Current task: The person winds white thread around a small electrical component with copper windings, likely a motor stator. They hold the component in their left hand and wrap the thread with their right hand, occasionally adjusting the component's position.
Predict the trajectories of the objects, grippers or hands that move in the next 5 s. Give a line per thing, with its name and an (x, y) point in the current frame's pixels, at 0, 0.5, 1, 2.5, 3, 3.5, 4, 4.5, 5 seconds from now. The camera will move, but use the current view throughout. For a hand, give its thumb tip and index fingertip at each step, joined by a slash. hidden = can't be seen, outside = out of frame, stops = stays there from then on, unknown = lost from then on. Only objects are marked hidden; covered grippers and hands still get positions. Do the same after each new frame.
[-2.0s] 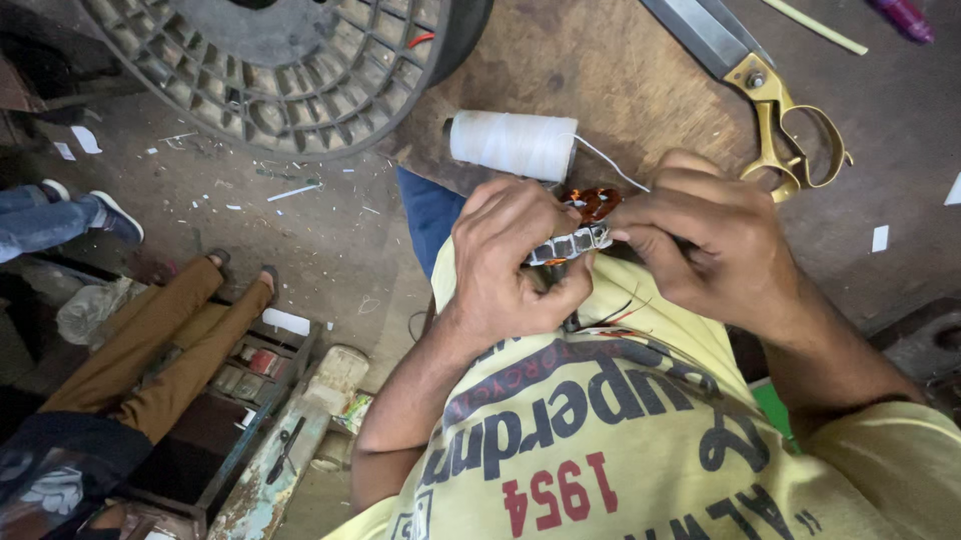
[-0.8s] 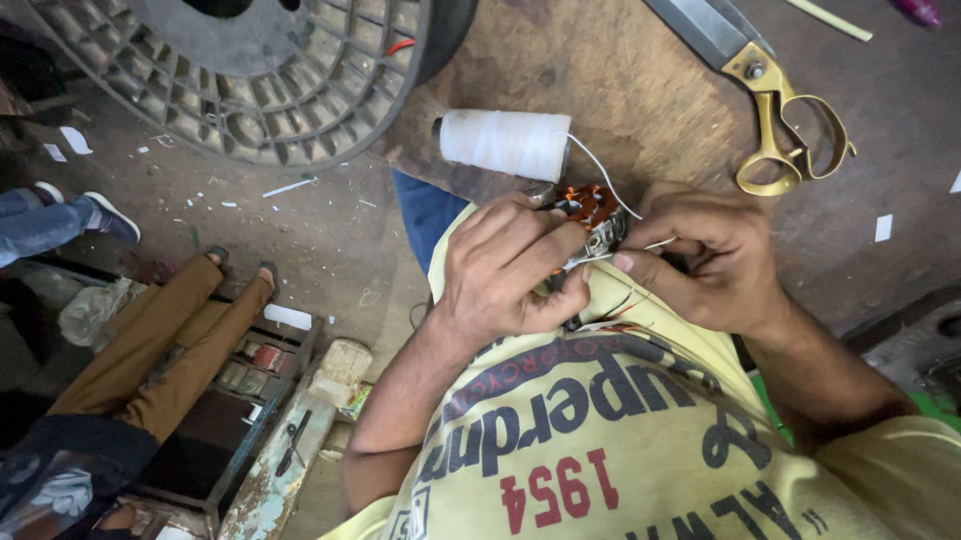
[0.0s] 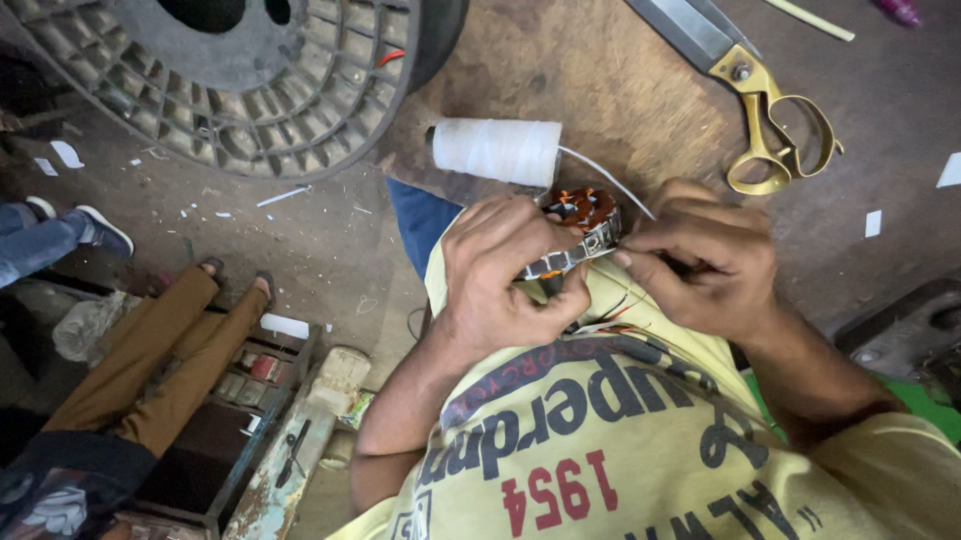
copper-wound motor stator: (572, 233) (567, 233) (567, 230) (561, 222) (558, 226) (556, 233) (569, 228) (577, 213) (580, 216)
white thread strand: (622, 187) (604, 155) (599, 161) (588, 183) (594, 208) (596, 216) (607, 207) (609, 186) (626, 183)
left hand: (576, 263)/(571, 241) (576, 262)/(570, 244) (570, 261)/(569, 238) (576, 262)/(571, 226) (567, 262)/(559, 229) (566, 279)/(562, 224) (582, 269)/(566, 227) (579, 251)/(561, 228) (585, 259)/(569, 221)
right hand: (617, 250)/(626, 242) (592, 221)/(599, 213) (598, 204)/(609, 208) (599, 240)/(596, 232) (615, 281)/(590, 249) (615, 292)/(587, 271) (620, 286)/(590, 270) (622, 279)/(590, 257) (646, 253)/(618, 244)

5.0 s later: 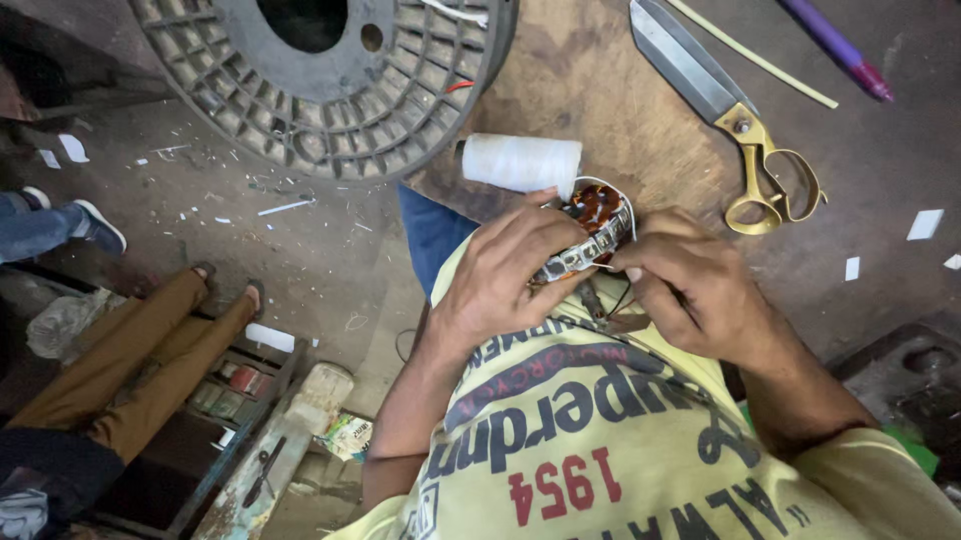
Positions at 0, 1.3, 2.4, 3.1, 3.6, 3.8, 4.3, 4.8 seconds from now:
copper-wound motor stator: (587, 233) (579, 239) (574, 239) (576, 252) (573, 245) stops
white thread strand: (628, 207) (616, 208) (608, 184) (583, 183) stops
left hand: (589, 272)/(578, 236) (579, 276)/(560, 248) (585, 275)/(567, 246) (594, 293)/(562, 268) (593, 281)/(571, 252) (590, 279)/(574, 247) stops
right hand: (644, 270)/(619, 261) (610, 265)/(622, 263) (595, 261)/(596, 243) (588, 218)/(590, 239) (584, 231)/(595, 221) (585, 235)/(599, 224) (613, 238)/(606, 218) (602, 234)/(594, 224)

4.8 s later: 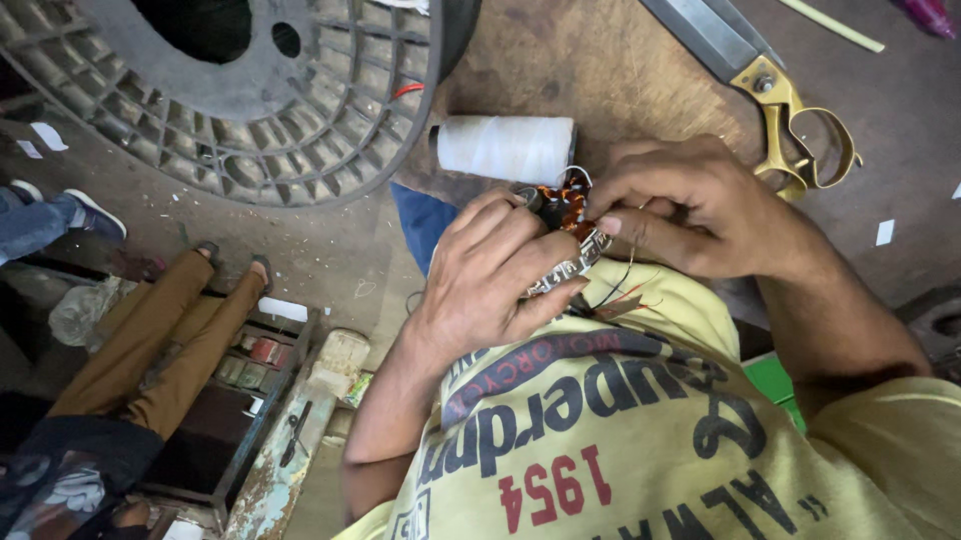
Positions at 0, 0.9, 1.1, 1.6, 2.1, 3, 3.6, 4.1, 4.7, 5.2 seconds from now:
copper-wound motor stator: (568, 237) (566, 233) (567, 229) (565, 237) (562, 241) (558, 230) (555, 235) (559, 232) (559, 263) (552, 256)
white thread strand: (584, 175) (606, 214) (606, 213) (598, 208) (603, 214) (603, 204) (606, 204) (609, 173) (593, 177) (582, 165)
left hand: (584, 286)/(572, 247) (582, 289)/(564, 246) (581, 288)/(565, 248) (572, 272)/(559, 221) (570, 276)/(551, 235) (572, 264)/(548, 229) (570, 258)/(533, 236) (576, 265)/(548, 234) (600, 285)/(544, 265) (600, 276)/(542, 259)
right hand: (603, 228)/(594, 216) (631, 290)/(605, 276) (629, 293)/(606, 274) (606, 291)/(587, 271) (619, 285)/(605, 276) (626, 269)/(626, 263) (604, 250)/(631, 260) (611, 245)/(619, 234) (602, 220)/(613, 213) (588, 223)/(600, 221)

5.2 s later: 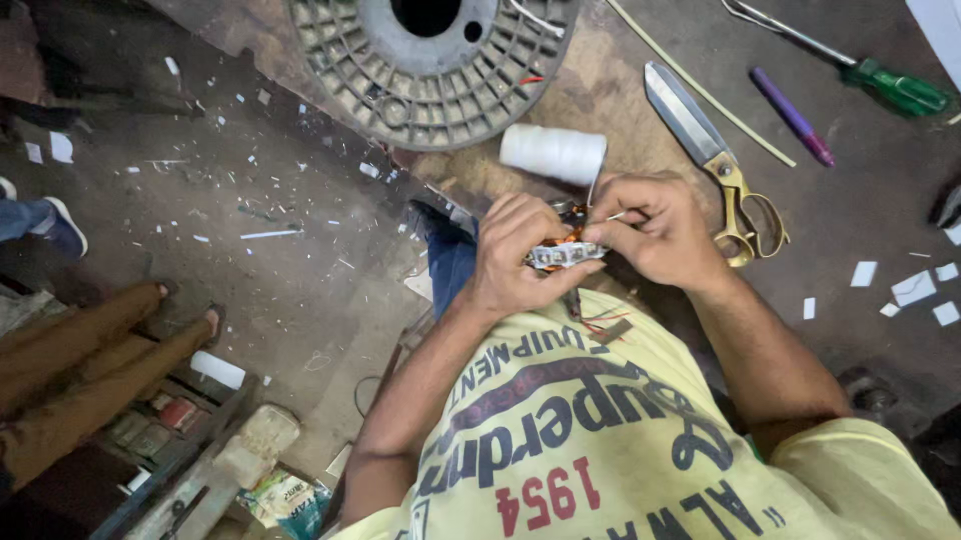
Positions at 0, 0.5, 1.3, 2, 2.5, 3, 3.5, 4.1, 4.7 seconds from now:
copper-wound motor stator: (566, 245) (573, 240) (573, 234) (568, 224) (571, 229) (573, 228) (571, 227) (567, 222) (566, 221)
white thread strand: (592, 192) (614, 219) (589, 205) (580, 203) (599, 204) (602, 211) (601, 186) (598, 173) (592, 173)
spool of white thread: (553, 153) (553, 153) (553, 153) (553, 153) (553, 153) (563, 145) (573, 108) (573, 86) (573, 86)
left hand: (601, 265)/(559, 245) (601, 268)/(571, 234) (589, 265)/(581, 238) (589, 268)/(582, 243) (579, 268)/(569, 241) (578, 270)/(565, 231) (571, 278)/(556, 238) (573, 267)/(551, 231) (569, 268)/(554, 233)
right hand: (589, 238)/(599, 237) (587, 234)/(599, 235) (593, 242)/(614, 238) (591, 240)/(626, 237) (615, 252)/(601, 243) (603, 272)/(597, 262) (626, 297)/(616, 310) (620, 283)/(626, 291) (603, 300)/(609, 308)

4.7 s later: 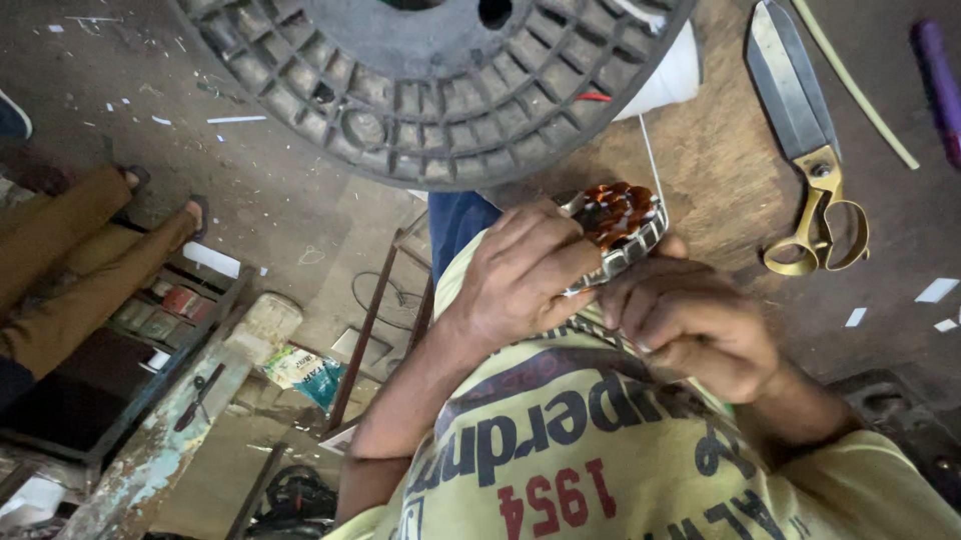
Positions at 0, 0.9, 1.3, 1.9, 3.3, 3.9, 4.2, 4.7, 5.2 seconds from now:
copper-wound motor stator: (610, 229) (605, 231) (601, 230) (605, 229) (608, 221) (608, 217) (605, 226) (601, 245) (593, 259)
white thread strand: (655, 172) (647, 172) (645, 158) (640, 112) (652, 160) (647, 158) (654, 163) (649, 183) (643, 188)
left hand: (607, 289)/(593, 247) (596, 282)/(591, 281) (627, 294)/(602, 275) (616, 270)/(610, 267) (612, 277)/(595, 254) (615, 268)/(598, 246) (602, 271)/(579, 244) (589, 277)/(588, 228) (593, 299)/(592, 255)
right hand: (649, 353)/(652, 352) (682, 351)/(666, 348) (720, 258)/(712, 277) (663, 159)/(658, 196) (678, 303)/(663, 303) (678, 327)/(665, 325) (687, 323)/(668, 319) (680, 331)/(664, 330) (663, 338)/(665, 322)

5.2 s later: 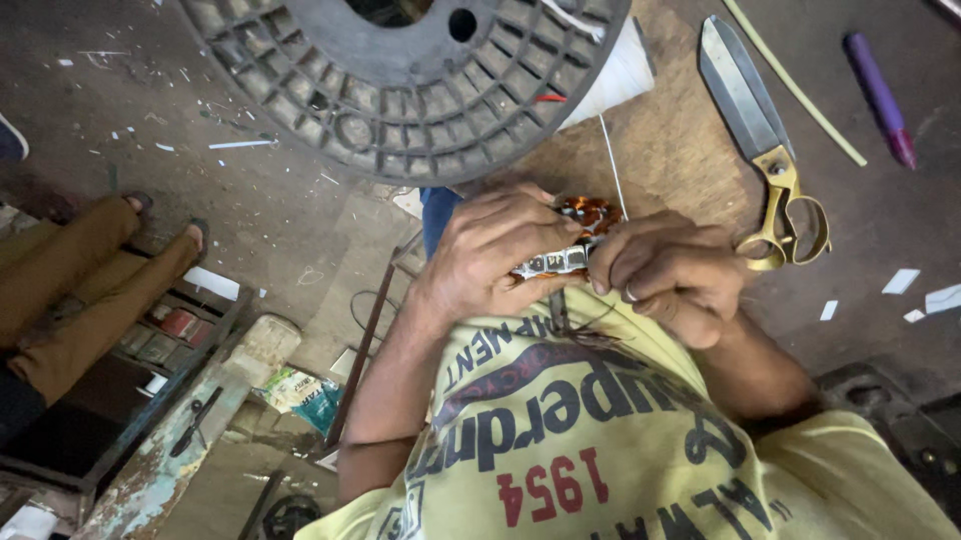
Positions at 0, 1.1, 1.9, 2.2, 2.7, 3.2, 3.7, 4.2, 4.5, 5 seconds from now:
copper-wound motor stator: (572, 240) (568, 239) (565, 236) (566, 236) (567, 239) (559, 246) (547, 247) stops
white thread strand: (614, 168) (631, 159) (609, 152) (611, 138) (598, 112) (619, 110) (606, 137) (614, 130) (613, 136) (618, 122)
left hand: (575, 279)/(571, 235) (554, 292)/(558, 249) (564, 274)/(550, 258) (570, 279)/(553, 250) (598, 282)/(556, 253) (576, 278)/(544, 253) (557, 285)/(541, 257) (563, 287)/(545, 260) (564, 285)/(554, 260) (558, 289)/(546, 256)
right hand: (639, 308)/(641, 295) (628, 341)/(633, 329) (620, 267)/(620, 277) (622, 231)/(622, 246) (598, 189)/(595, 209) (592, 207)/(594, 215) (597, 235)/(602, 251) (605, 245)/(607, 253) (611, 227)/(610, 244) (595, 230)/(600, 242)

